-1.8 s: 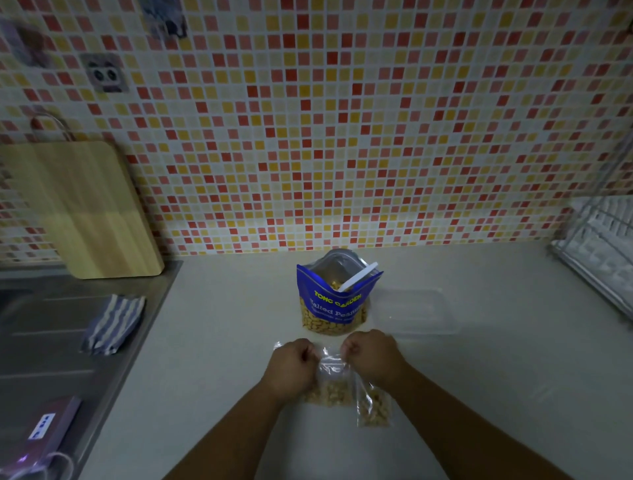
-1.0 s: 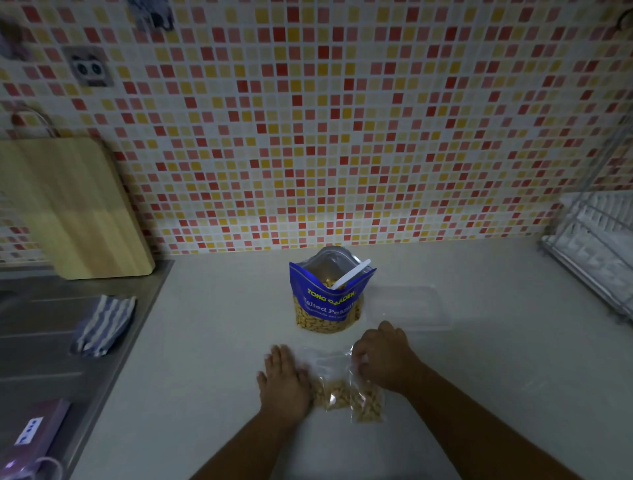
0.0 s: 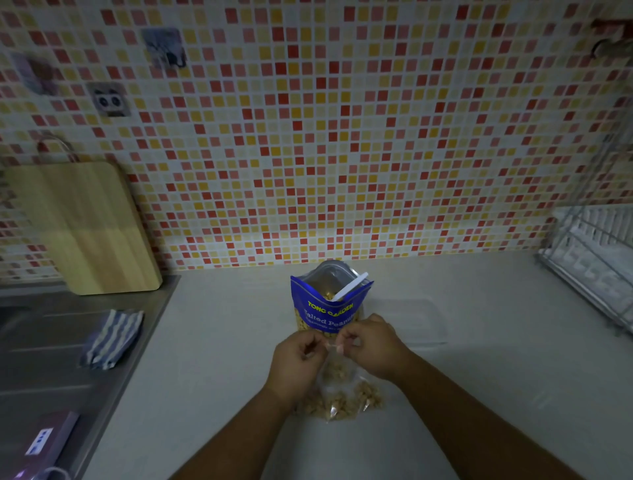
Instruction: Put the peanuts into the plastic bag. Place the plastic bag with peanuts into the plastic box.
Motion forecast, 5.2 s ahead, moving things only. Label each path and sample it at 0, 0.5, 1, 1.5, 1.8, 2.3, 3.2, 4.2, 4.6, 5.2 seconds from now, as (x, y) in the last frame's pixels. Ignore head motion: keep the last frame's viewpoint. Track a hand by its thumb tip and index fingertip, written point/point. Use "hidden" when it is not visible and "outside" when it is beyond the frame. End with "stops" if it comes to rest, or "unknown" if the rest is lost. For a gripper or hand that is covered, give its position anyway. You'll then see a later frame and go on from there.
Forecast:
small clear zip bag of peanuts: (368, 392) (368, 392) (368, 392) (380, 406) (380, 401) (383, 410) (359, 367) (344, 361) (340, 387) hidden
small clear zip bag of peanuts: (339, 402) (339, 402) (339, 402) (339, 402) (339, 402) (354, 405) (348, 392) (348, 392) hidden hidden
small clear zip bag of peanuts: (337, 366) (326, 370) (321, 387) (333, 423) (333, 423) (333, 423) (333, 423) (333, 423) (333, 423) (332, 399)
small clear zip bag of peanuts: (314, 403) (314, 403) (314, 403) (321, 402) (298, 387) stops
left hand: (328, 346)/(331, 348) (311, 346)/(315, 350) (294, 368)/(292, 357) (321, 377)/(303, 370) (326, 362)/(312, 345) (353, 417)/(354, 385) (345, 346)/(347, 351) (324, 347)/(326, 352) (317, 362)/(316, 365) (320, 382)/(306, 350)
right hand: (337, 343)/(336, 341) (344, 348)/(343, 352) (346, 357)/(339, 352) (385, 408)/(384, 387) (371, 346)/(364, 341) (388, 400)/(392, 386) (356, 341)/(350, 344) (354, 354)/(353, 353) (345, 368)/(339, 367) (338, 374)/(339, 351)

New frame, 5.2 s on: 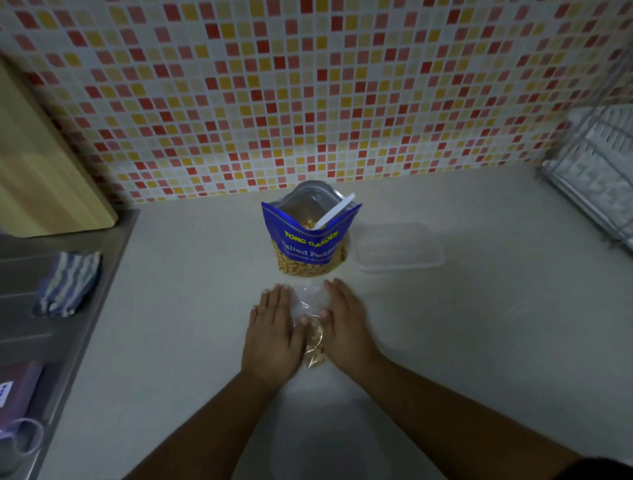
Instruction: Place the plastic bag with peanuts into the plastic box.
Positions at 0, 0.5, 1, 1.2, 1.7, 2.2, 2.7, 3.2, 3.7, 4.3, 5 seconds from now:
small clear zip bag of peanuts: (278, 322) (278, 322) (278, 322) (278, 322) (278, 322) (278, 322) (278, 322) (278, 322) (278, 322) (278, 322) (283, 335)
clear rectangular plastic box: (398, 249) (398, 249) (392, 260) (398, 280) (387, 312) (387, 316) (401, 312) (405, 312) (402, 314) (403, 315) (402, 322)
clear plastic box lid: (398, 243) (398, 243) (391, 255) (397, 275) (385, 305) (384, 309) (394, 263) (384, 248) (390, 262) (391, 261) hidden
left hand: (303, 316)/(287, 284) (406, 280)/(388, 207) (386, 281)/(380, 217) (401, 300)/(390, 233) (388, 352)/(370, 267) (388, 353)/(362, 269) (383, 345)/(348, 264) (383, 349)/(352, 267) (381, 350)/(350, 269) (378, 360)/(352, 271) (282, 316)/(277, 293)
right hand: (323, 308)/(324, 282) (408, 252)/(422, 202) (398, 280)/(388, 223) (407, 302)/(394, 239) (401, 348)/(386, 275) (400, 354)/(385, 276) (403, 294)/(408, 231) (380, 273)/(391, 237) (383, 279)/(384, 245) (382, 256)/(390, 247) (301, 319)/(307, 291)

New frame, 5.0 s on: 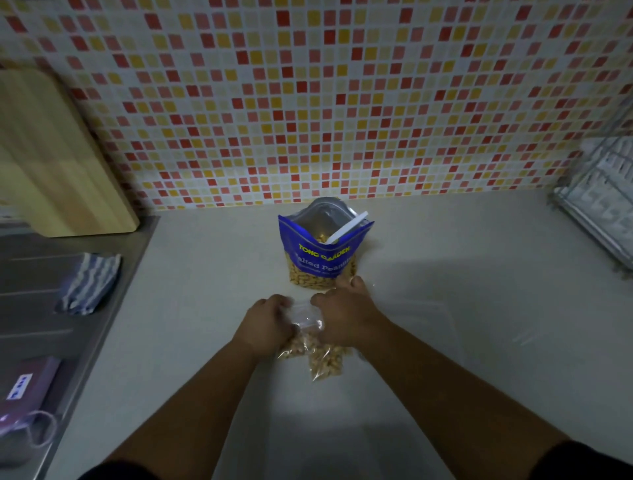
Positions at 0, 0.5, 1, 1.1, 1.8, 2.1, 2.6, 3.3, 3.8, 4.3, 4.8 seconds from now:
small clear zip bag of peanuts: (336, 343) (321, 340) (320, 330) (324, 329) (462, 348) (456, 354) (452, 351) (420, 341) stops
small clear zip bag of peanuts: hidden hidden hidden hidden (339, 314) (339, 314) (339, 314) (339, 314) (328, 322) (329, 334) (331, 321)
small clear zip bag of peanuts: (322, 356) (322, 354) (288, 336) (288, 335) (411, 353) (406, 357) (400, 351) (380, 344) hidden hidden hidden
small clear zip bag of peanuts: (291, 345) (294, 345) (294, 342) (294, 341) (293, 335) (293, 335) (293, 335) (293, 335) (291, 335) (298, 331) (304, 315)
left hand: (291, 327)/(287, 304) (289, 326)/(291, 324) (284, 311)/(279, 311) (288, 307)/(282, 306) (394, 329)/(400, 318) (385, 331)/(388, 322) (387, 335)/(387, 323) (306, 288)/(302, 289) (280, 319)/(277, 314) (291, 311)/(291, 306) (296, 300)/(295, 297)
right hand: (310, 330)/(317, 303) (315, 325)/(320, 316) (307, 305)/(312, 301) (311, 300)/(316, 295) (417, 333)/(415, 321) (419, 326)/(415, 319) (412, 328)/(409, 313) (347, 288)/(353, 283) (332, 301)/(337, 297) (338, 310)/(337, 303) (334, 291)/(329, 291)

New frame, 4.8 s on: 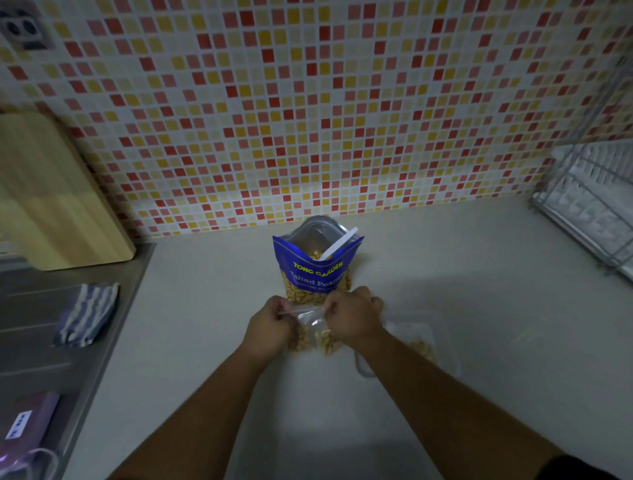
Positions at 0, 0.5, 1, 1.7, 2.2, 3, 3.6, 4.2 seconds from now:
small clear zip bag of peanuts: (328, 336) (426, 348) (421, 358) (422, 352) (420, 351) (422, 357) stops
small clear zip bag of peanuts: (302, 332) (390, 344) (396, 355) (385, 345) stops
clear plastic box lid: hidden hidden hidden (397, 291) (385, 287) (402, 300) (397, 339) (399, 340)
left hand: (293, 318)/(293, 314) (382, 323)/(385, 318) (382, 339)/(389, 316) (387, 374)/(363, 295) (387, 373)/(355, 293) (387, 375)/(357, 300) (394, 375)/(354, 297) (381, 390)/(355, 302)
right hand: (330, 306)/(326, 306) (428, 319)/(420, 318) (422, 329)/(410, 316) (408, 293)/(408, 276) (383, 306)/(393, 263) (410, 274)/(403, 276) (400, 309)/(391, 313) (403, 306)/(397, 296)

